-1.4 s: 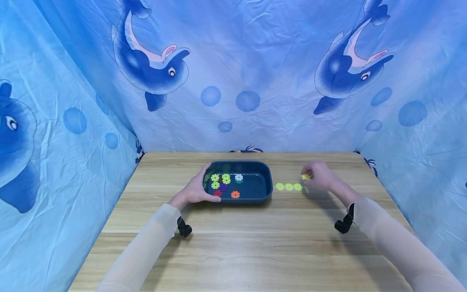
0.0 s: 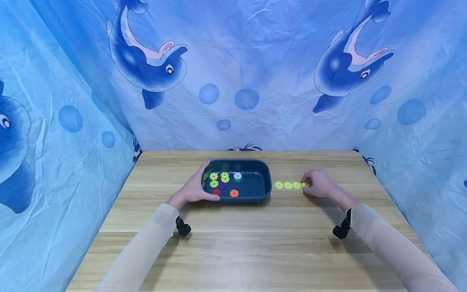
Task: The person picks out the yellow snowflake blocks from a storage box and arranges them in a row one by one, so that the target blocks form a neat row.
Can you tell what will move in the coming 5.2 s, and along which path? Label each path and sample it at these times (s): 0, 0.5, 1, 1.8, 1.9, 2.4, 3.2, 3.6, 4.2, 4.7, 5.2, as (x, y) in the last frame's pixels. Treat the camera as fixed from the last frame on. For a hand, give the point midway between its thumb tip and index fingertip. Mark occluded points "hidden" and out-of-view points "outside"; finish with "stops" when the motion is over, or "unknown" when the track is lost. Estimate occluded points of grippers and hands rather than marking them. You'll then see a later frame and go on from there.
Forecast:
right hand: (301, 186) (300, 187) (293, 171) (256, 161) (253, 162) (237, 163) (220, 178) (220, 182) (221, 183) (222, 184) (224, 178)

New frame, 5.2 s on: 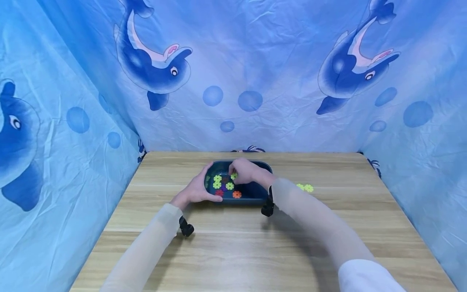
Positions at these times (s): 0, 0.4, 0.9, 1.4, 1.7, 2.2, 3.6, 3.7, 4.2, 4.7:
yellow snowflake block: (234, 175) (247, 170) (265, 166) (283, 165) (293, 166) (306, 168) (321, 183) (320, 184) (317, 186) (318, 187)
right hand: (227, 179) (239, 173) (258, 169) (277, 167) (288, 168) (301, 170) (315, 185) (316, 186) (313, 188) (312, 189)

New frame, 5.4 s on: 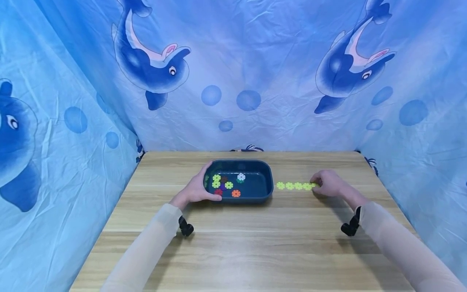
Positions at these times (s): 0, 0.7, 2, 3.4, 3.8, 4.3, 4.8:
right hand: (309, 187) (299, 173) (271, 162) (242, 165) (235, 167) (230, 168) (227, 172)

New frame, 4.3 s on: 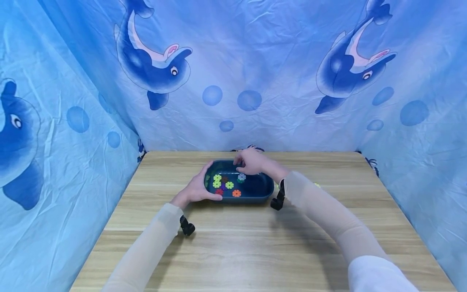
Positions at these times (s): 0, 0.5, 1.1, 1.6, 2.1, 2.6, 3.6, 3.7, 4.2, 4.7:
yellow snowflake block: (230, 185) (230, 185) (230, 185) (230, 185) (230, 185) (230, 185) (235, 180) (236, 179) (242, 174) (253, 172)
right hand: (231, 168) (228, 171) (225, 177) (224, 183) (222, 187) (222, 188) (228, 183) (229, 182) (235, 177) (245, 175)

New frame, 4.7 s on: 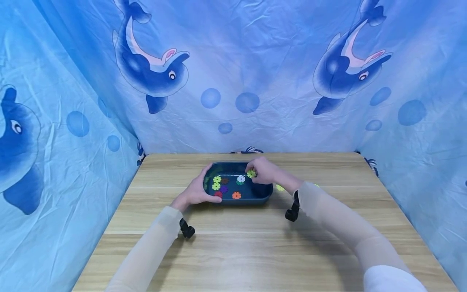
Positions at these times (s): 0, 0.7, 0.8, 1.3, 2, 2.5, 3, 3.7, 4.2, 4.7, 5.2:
yellow snowflake block: (252, 174) (261, 171) (263, 169) (275, 166) (293, 166) (301, 168) (308, 171) (316, 176) (319, 179) (321, 184) (322, 186)
right hand: (244, 176) (255, 173) (256, 172) (270, 170) (288, 168) (295, 169) (303, 173) (311, 178) (315, 181) (318, 185) (320, 188)

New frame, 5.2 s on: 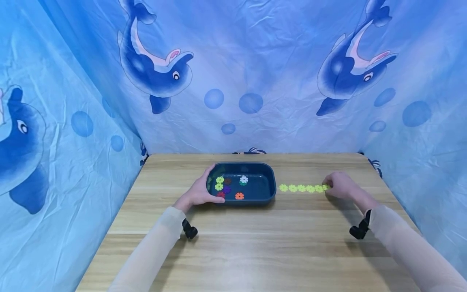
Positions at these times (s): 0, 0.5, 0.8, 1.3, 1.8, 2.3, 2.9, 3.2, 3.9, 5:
right hand: (323, 189) (321, 185) (314, 175) (298, 167) (280, 163) (269, 161) (258, 161) (254, 162) (239, 164) (223, 169)

